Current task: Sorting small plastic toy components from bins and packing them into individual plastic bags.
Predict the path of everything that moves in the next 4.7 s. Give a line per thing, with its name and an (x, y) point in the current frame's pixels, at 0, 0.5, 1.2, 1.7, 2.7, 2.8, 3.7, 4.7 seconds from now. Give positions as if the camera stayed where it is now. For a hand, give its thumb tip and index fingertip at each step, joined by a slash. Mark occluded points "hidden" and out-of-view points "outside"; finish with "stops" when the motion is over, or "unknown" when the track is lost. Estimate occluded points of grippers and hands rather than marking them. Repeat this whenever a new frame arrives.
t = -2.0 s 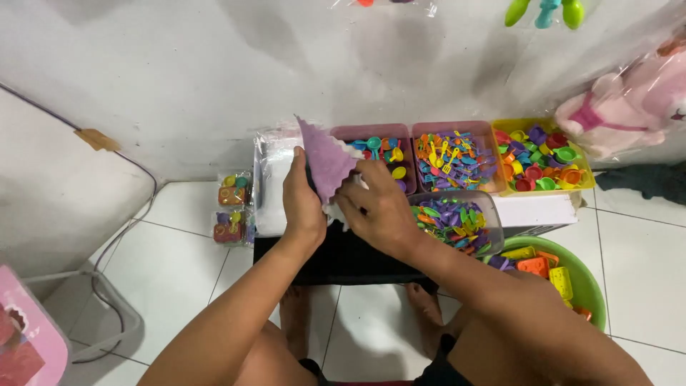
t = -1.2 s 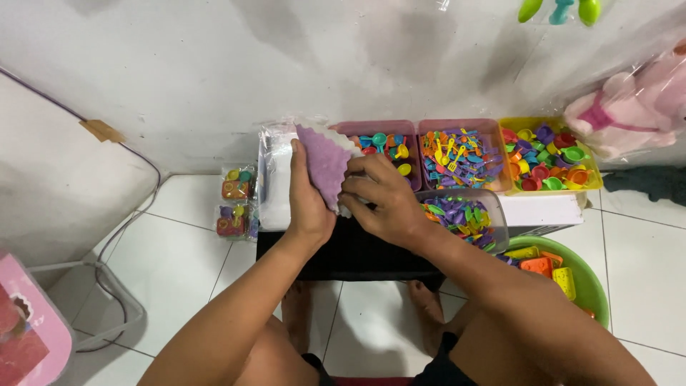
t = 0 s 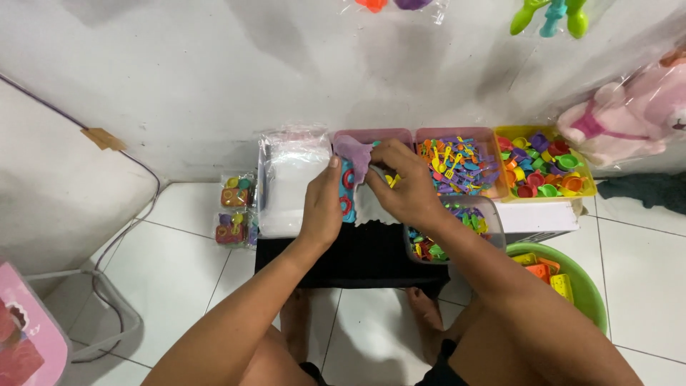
blue toy stove with red burners: (347, 192) (347, 188) (330, 172) (349, 195) hidden hidden (333, 179) (342, 196)
left hand: (339, 158)/(368, 163) (335, 158)/(363, 174) (316, 156)/(332, 142) (334, 166)/(356, 168) (346, 144)/(351, 136) (335, 144)/(350, 136) (309, 151)/(337, 145) (326, 156)/(356, 185)
right hand: (364, 170)/(364, 166) (367, 167)/(368, 165) (347, 185)/(350, 178) (365, 168)/(358, 165) (354, 191)/(357, 175) (348, 200)/(354, 177) (358, 178)/(364, 169) (365, 174)/(361, 169)

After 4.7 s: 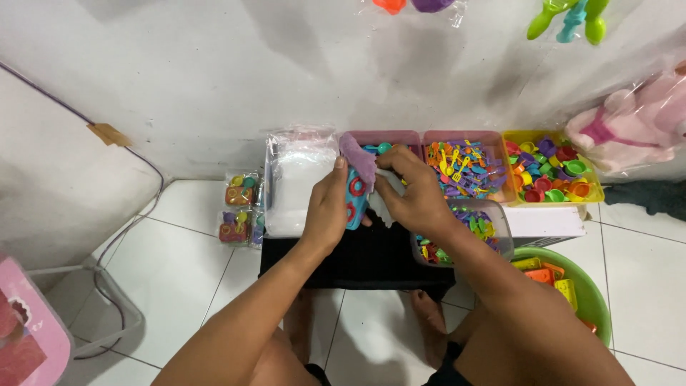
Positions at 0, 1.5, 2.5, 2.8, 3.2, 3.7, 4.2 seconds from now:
purple and white cloth: (362, 164) (354, 193) (339, 177) (351, 170) (362, 163) (362, 162) (374, 157)
blue toy stove with red burners: (355, 198) (354, 223) (331, 191) (339, 189) (355, 195) (350, 194) (363, 199)
left hand: (340, 158)/(368, 188) (336, 161)/(370, 193) (304, 150)/(346, 157) (328, 156)/(363, 147) (340, 161)/(356, 140) (342, 158)/(362, 135) (359, 168)/(364, 145)
right hand: (377, 176)/(373, 171) (362, 200)/(356, 195) (354, 199)/(357, 198) (356, 196)/(366, 192) (362, 180)/(376, 182) (367, 183)/(376, 178) (379, 159)/(385, 160)

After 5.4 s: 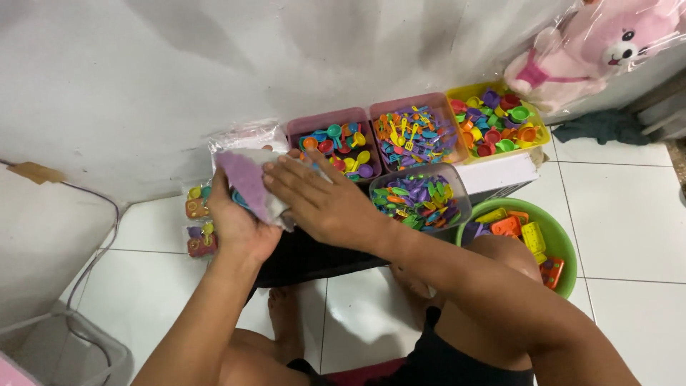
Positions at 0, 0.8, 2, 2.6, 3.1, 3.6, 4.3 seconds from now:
purple and white cloth: (253, 182) (302, 196) (359, 156) (325, 176) (309, 190) (298, 185) (324, 178)
blue toy stove with red burners: (239, 198) (267, 189) (334, 242) stops
left hand: (222, 158)/(265, 146) (251, 156)/(271, 152) (355, 192)/(356, 191) (299, 149)/(314, 155) (302, 160)/(303, 177) (294, 158)/(297, 169) (314, 149)/(321, 152)
right hand: (279, 209)/(265, 180) (315, 186)/(302, 183) (349, 157)/(349, 147) (380, 108)/(374, 117) (474, 148)/(465, 145) (474, 128)/(483, 132) (334, 171)/(328, 155)

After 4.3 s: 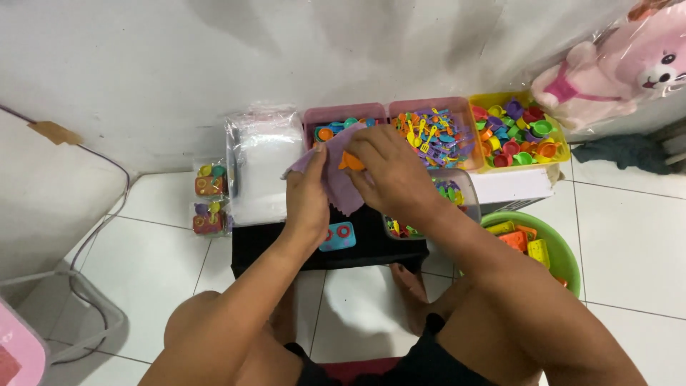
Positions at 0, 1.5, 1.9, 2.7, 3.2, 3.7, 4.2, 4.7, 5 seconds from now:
purple and white cloth: (337, 172) (321, 180) (321, 152) (334, 191) (320, 181) (330, 167) (345, 181) (327, 179) (316, 181)
small orange toy cup: (352, 161) (349, 166) (348, 151) (351, 194) (331, 184) (349, 172) (339, 178) (330, 185) (328, 175)
left hand: (330, 141)/(336, 145) (272, 171)/(312, 171) (326, 179)/(326, 163) (337, 188)/(337, 184) (318, 172)/(323, 169) (306, 166)/(319, 171) (351, 196)/(351, 184) (330, 170)/(328, 176) (338, 182)/(332, 183)
right hand: (347, 166)/(343, 149) (337, 177)/(347, 144) (343, 162)/(337, 126) (352, 206)/(348, 177) (332, 196)/(325, 162) (348, 180)/(343, 160) (360, 199)/(341, 168) (337, 192)/(335, 178) (336, 190)/(336, 190)

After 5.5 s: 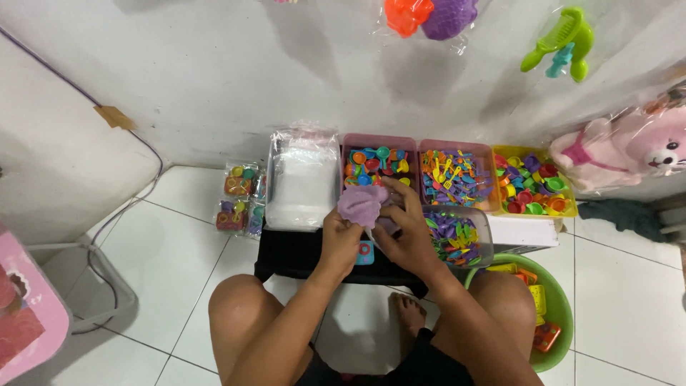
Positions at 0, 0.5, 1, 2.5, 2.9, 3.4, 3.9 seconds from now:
purple and white cloth: (362, 205) (370, 209) (365, 200) (370, 218) (368, 230) (366, 242) (356, 217)
small orange toy cup: (376, 210) (377, 220) (374, 225) (391, 210) (384, 220) (372, 225) (366, 225)
left hand: (370, 207)/(373, 200) (374, 210)/(374, 206) (335, 195)/(345, 193) (370, 206)/(375, 212) (370, 210)/(376, 202) (361, 206)/(367, 203) (343, 207)/(352, 206)
right hand: (370, 222)/(375, 218) (375, 224)/(377, 227) (380, 233)/(380, 234) (390, 217)/(392, 196) (375, 232)/(387, 208) (369, 234)/(371, 214) (363, 236)/(369, 215)

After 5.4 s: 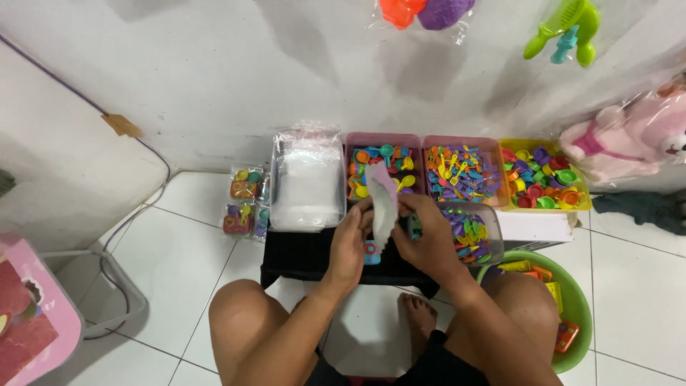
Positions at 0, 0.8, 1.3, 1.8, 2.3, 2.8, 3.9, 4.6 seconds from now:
purple and white cloth: (382, 202) (376, 202) (391, 204) (389, 208) (389, 208) (365, 209) (356, 212) (356, 209)
left hand: (357, 205)/(377, 192) (378, 214)/(370, 199) (385, 226)/(388, 209) (390, 232)/(386, 213) (374, 221)/(383, 211) (380, 212)/(376, 205) (362, 200)/(370, 203) (349, 200)/(366, 188)
right hand: (396, 220)/(396, 198) (384, 227)/(394, 197) (400, 219)/(412, 203) (401, 213)/(397, 210) (396, 221)/(400, 208) (380, 232)/(385, 204) (382, 226)/(377, 211) (388, 217)/(390, 200)

